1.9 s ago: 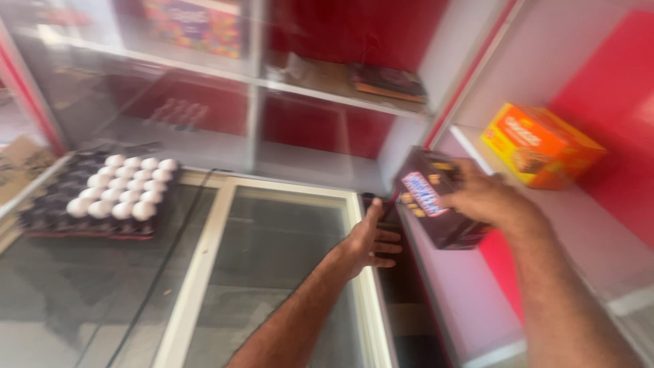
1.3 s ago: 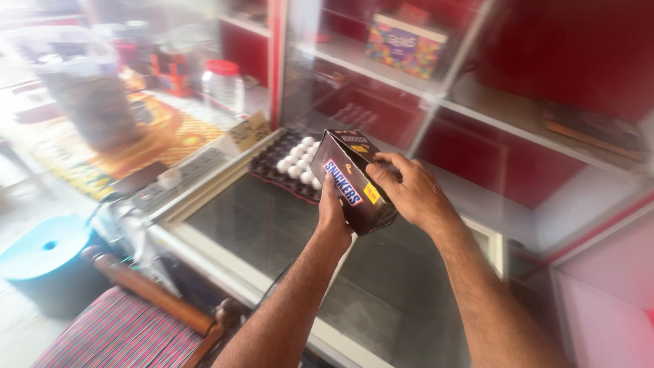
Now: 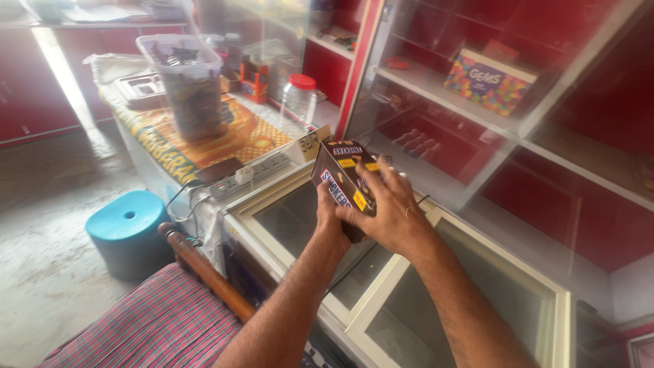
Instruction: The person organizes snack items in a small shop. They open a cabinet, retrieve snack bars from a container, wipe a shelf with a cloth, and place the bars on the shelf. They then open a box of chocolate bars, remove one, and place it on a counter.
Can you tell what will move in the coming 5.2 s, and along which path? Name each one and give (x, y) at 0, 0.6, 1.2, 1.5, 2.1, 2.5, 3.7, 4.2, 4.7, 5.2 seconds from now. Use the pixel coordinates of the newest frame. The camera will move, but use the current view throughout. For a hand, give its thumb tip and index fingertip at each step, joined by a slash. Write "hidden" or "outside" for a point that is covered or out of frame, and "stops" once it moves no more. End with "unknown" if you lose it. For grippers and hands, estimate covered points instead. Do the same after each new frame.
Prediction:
brown Snickers box: (345, 184) (183, 208) (11, 209) outside outside outside outside outside (38, 232) (47, 231)
left hand: (323, 180)/(355, 184) (155, 207)/(201, 198) outside/(38, 214) outside/(8, 207) outside outside outside/(17, 221) outside/(18, 237) (47, 216)/(33, 237) (52, 222)/(43, 248)
right hand: (340, 209)/(367, 160) (179, 250)/(186, 191) outside/(1, 197) outside outside outside outside outside (53, 240)/(58, 239) (20, 262)/(42, 244)

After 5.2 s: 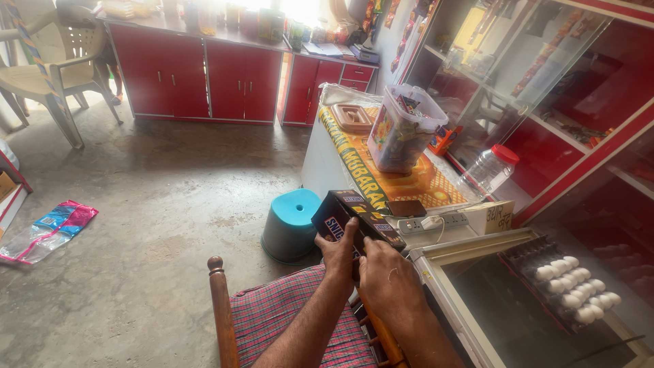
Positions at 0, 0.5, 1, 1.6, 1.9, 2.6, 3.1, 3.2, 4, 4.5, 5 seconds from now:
brown Snickers box: (356, 230) (313, 229) (270, 235) (175, 192) (135, 170) (124, 122) (147, 99) (154, 99) (173, 113) (161, 107) (149, 108)
small wrapped Snickers bar: hidden hidden hidden hidden hidden hidden hidden hidden (167, 65) (127, 32) (93, 14)
left hand: (355, 223)/(318, 231) (310, 219)/(287, 225) (270, 226)/(239, 238) (170, 185)/(156, 193) (125, 158)/(122, 174) (95, 108)/(115, 129) (129, 87)/(159, 104) (138, 88)/(164, 104) (150, 95)/(177, 115) (138, 87)/(169, 108) (121, 89)/(144, 113)
right hand: (364, 254)/(370, 244) (338, 256)/(339, 229) (293, 262)/(296, 251) (194, 208)/(201, 211) (160, 186)/(163, 185) (133, 126)/(132, 127) (149, 111)/(144, 106) (155, 111)/(153, 107) (169, 63)/(169, 63) (131, 27)/(134, 26) (99, 8)/(102, 8)

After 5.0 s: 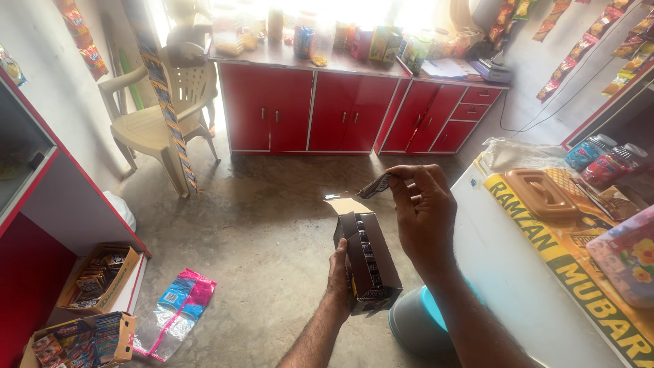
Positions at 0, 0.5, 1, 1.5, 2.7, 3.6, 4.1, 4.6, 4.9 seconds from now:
brown Snickers box: (368, 259) (371, 255) (373, 253) (381, 253) (387, 240) (388, 238) (393, 240) (401, 245) (411, 247)
small wrapped Snickers bar: (375, 186) (379, 190) (390, 197) (407, 203) (406, 248) hidden hidden hidden hidden
left hand: (341, 243)/(343, 249) (344, 235)/(354, 241) (346, 236)/(346, 242) (353, 235)/(351, 241) (364, 222)/(380, 229) (370, 219)/(379, 228) (378, 224)/(377, 229) (388, 228)/(378, 231) (399, 231)/(384, 231)
right hand: (390, 179)/(390, 174) (397, 184)/(395, 179) (406, 191)/(403, 184) (421, 197)/(419, 194) (395, 248)/(401, 238) (393, 272)/(389, 247) (398, 271)/(392, 253) (411, 264)/(407, 251) (433, 241)/(434, 228)

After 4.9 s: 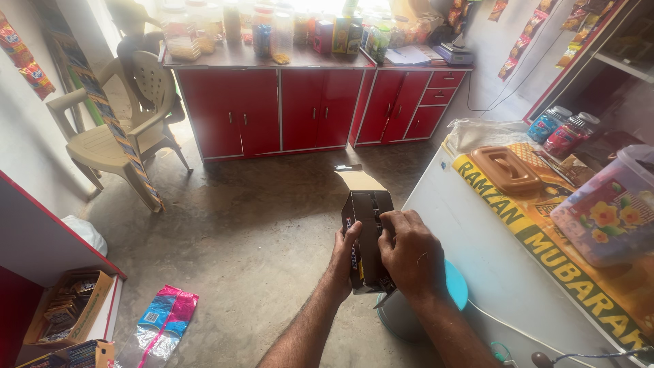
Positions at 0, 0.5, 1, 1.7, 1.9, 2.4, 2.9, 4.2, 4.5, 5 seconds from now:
brown Snickers box: (369, 238) (384, 243) (403, 254) (397, 252) (397, 252) (390, 249) (384, 246) (392, 240) (397, 235) (393, 231)
left hand: (356, 224)/(348, 225) (373, 229)/(363, 231) (391, 234)/(381, 237) (382, 229)/(381, 233) (384, 228)/(387, 234) (366, 221)/(378, 235) (359, 221)/(376, 235) (378, 219)/(355, 234) (384, 216)/(361, 228) (385, 212)/(358, 229)
right hand: (385, 230)/(385, 217) (391, 241)/(395, 217) (394, 232)/(412, 213) (402, 205)/(447, 190) (402, 202)/(442, 195) (403, 233)/(401, 216) (399, 278)/(392, 249) (408, 257)/(413, 240) (416, 257)/(419, 241) (419, 265)/(415, 232)

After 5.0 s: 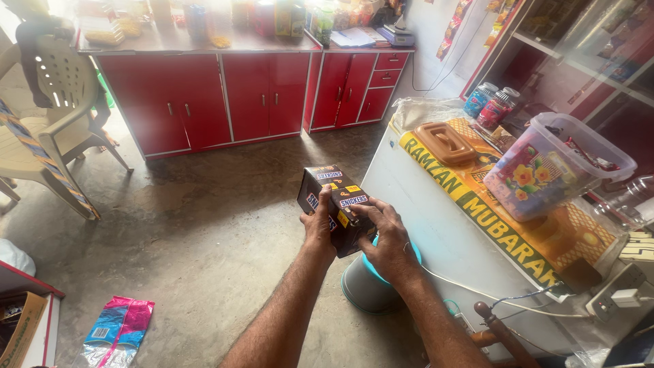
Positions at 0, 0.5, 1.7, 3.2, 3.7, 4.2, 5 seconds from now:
brown Snickers box: (337, 209) (344, 201) (538, 289) hidden hidden hidden hidden
left hand: (328, 190)/(307, 211) (338, 184)/(312, 204) (524, 259)/(465, 260) unknown
right hand: (361, 237)/(355, 206) (349, 234)/(369, 193) (541, 316)/(616, 296) unknown

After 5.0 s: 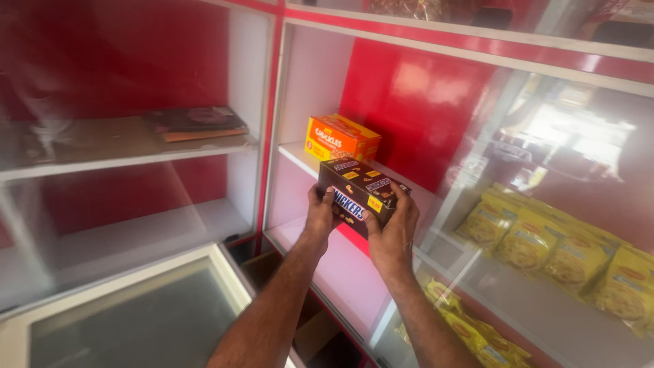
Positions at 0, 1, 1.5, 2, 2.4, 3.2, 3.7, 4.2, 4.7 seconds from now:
brown Snickers box: (362, 194) (377, 177) stops
left hand: (330, 191)/(325, 187) (348, 160)/(333, 149) (357, 164)/(325, 134) (357, 168)/(331, 128) stops
right hand: (366, 213)/(398, 182) (348, 175)/(349, 154) (340, 138)/(352, 126) (349, 129)/(356, 133) (346, 140)/(353, 130) (359, 113)/(357, 105) (342, 141)/(342, 137) (336, 137)/(340, 134) (340, 135)/(340, 130)

